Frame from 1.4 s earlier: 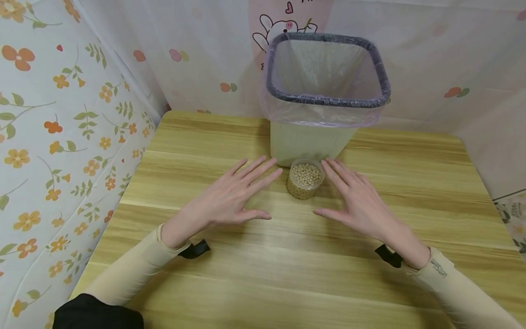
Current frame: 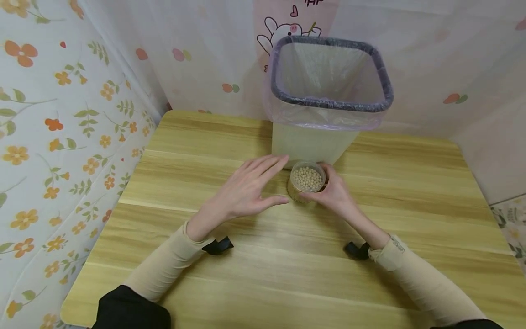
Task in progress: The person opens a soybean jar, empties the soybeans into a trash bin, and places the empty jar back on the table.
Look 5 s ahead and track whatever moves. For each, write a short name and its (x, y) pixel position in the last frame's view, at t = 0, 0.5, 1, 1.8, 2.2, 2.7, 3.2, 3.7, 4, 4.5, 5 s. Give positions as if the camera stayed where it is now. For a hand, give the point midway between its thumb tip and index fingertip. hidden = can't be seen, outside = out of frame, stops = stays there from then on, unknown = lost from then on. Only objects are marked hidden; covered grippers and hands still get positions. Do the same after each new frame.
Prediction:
clear plastic jar: (306, 183) (313, 182) (314, 195) (313, 206) (313, 205) (313, 206) (314, 202) (318, 200) (319, 214) (313, 221) (316, 201)
clear round lid: (307, 176) (314, 177) (315, 192) (315, 203) (314, 203) (315, 204) (316, 198) (320, 195) (323, 207) (315, 216) (319, 196)
yellow soybeans: (306, 182) (313, 181) (314, 195) (314, 206) (313, 205) (314, 206) (314, 201) (318, 198) (319, 213) (313, 219) (316, 200)
left hand: (290, 179) (311, 175) (318, 192) (326, 207) (325, 204) (325, 205) (325, 201) (322, 197) (321, 200) (321, 220) (323, 202)
right hand: (310, 179) (316, 182) (317, 197) (312, 211) (312, 209) (312, 209) (315, 203) (315, 201) (316, 214) (309, 223) (315, 202)

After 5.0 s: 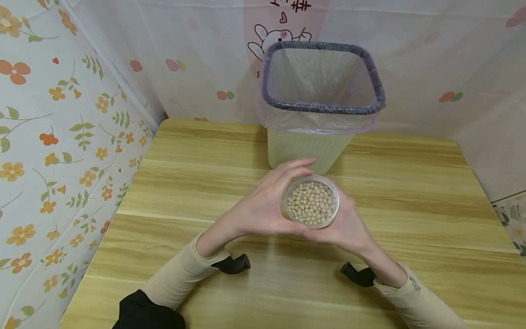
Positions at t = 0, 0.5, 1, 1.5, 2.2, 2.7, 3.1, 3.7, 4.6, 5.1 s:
clear plastic jar: (311, 205) (312, 221) (305, 228) (308, 203) (312, 197) (332, 196) (346, 197) (352, 200) (356, 199) (365, 195)
clear round lid: (311, 201) (313, 214) (305, 224) (308, 201) (297, 180) (285, 178) (284, 195) (285, 217) (282, 222) (282, 222)
yellow soybeans: (311, 204) (312, 219) (305, 227) (308, 202) (312, 196) (332, 195) (346, 196) (352, 199) (356, 199) (365, 194)
left hand: (316, 207) (312, 205) (311, 226) (317, 205) (304, 181) (290, 179) (290, 195) (290, 218) (286, 210) (261, 143)
right hand: (309, 206) (309, 223) (303, 232) (306, 205) (307, 196) (328, 196) (341, 197) (348, 199) (351, 200) (359, 196)

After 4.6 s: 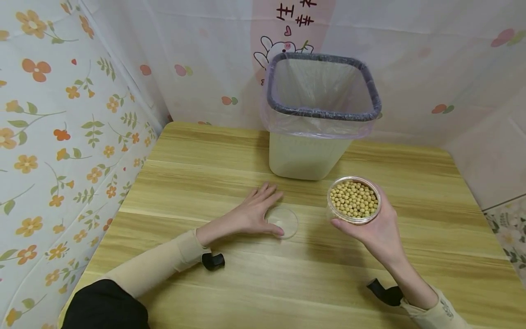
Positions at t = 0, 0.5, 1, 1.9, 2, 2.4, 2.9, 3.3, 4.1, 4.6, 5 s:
clear plastic jar: (354, 200) (362, 196) (383, 176) (416, 82) (407, 77) (377, 67) (355, 70) (346, 73) stops
yellow soybeans: (354, 200) (362, 195) (384, 174) (414, 84) (406, 79) (376, 70) (353, 73) (344, 75) stops
left hand: (286, 211) (265, 146) (262, 105) (273, 92) stops
right hand: (349, 200) (357, 196) (378, 177) (413, 75) (405, 70) (375, 62) (351, 67) stops

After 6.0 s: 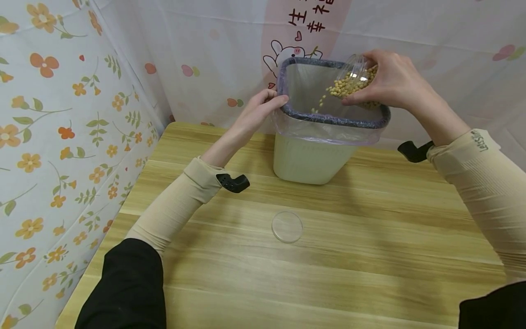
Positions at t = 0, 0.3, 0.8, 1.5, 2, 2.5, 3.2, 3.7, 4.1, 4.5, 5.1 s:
clear plastic jar: (360, 80) (359, 80) (359, 80) (360, 80) (360, 81) (359, 82) (358, 81) (355, 83) (353, 83) (351, 83) (348, 83)
yellow soybeans: (353, 85) (351, 86) (348, 89) (351, 89) (351, 89) (348, 92) (348, 92) (345, 95) (341, 99) (341, 100) hidden

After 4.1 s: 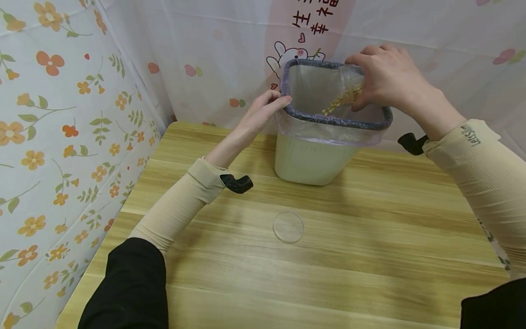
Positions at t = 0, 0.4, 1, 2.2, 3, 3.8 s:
clear plastic jar: (356, 85) (354, 84) (351, 85) (360, 72) (413, 100) (349, 198)
left hand: (290, 100) (291, 100) (290, 100) (290, 100) (283, 104) (273, 131)
right hand: (355, 83) (354, 84) (355, 80) (360, 70) (413, 101) (351, 199)

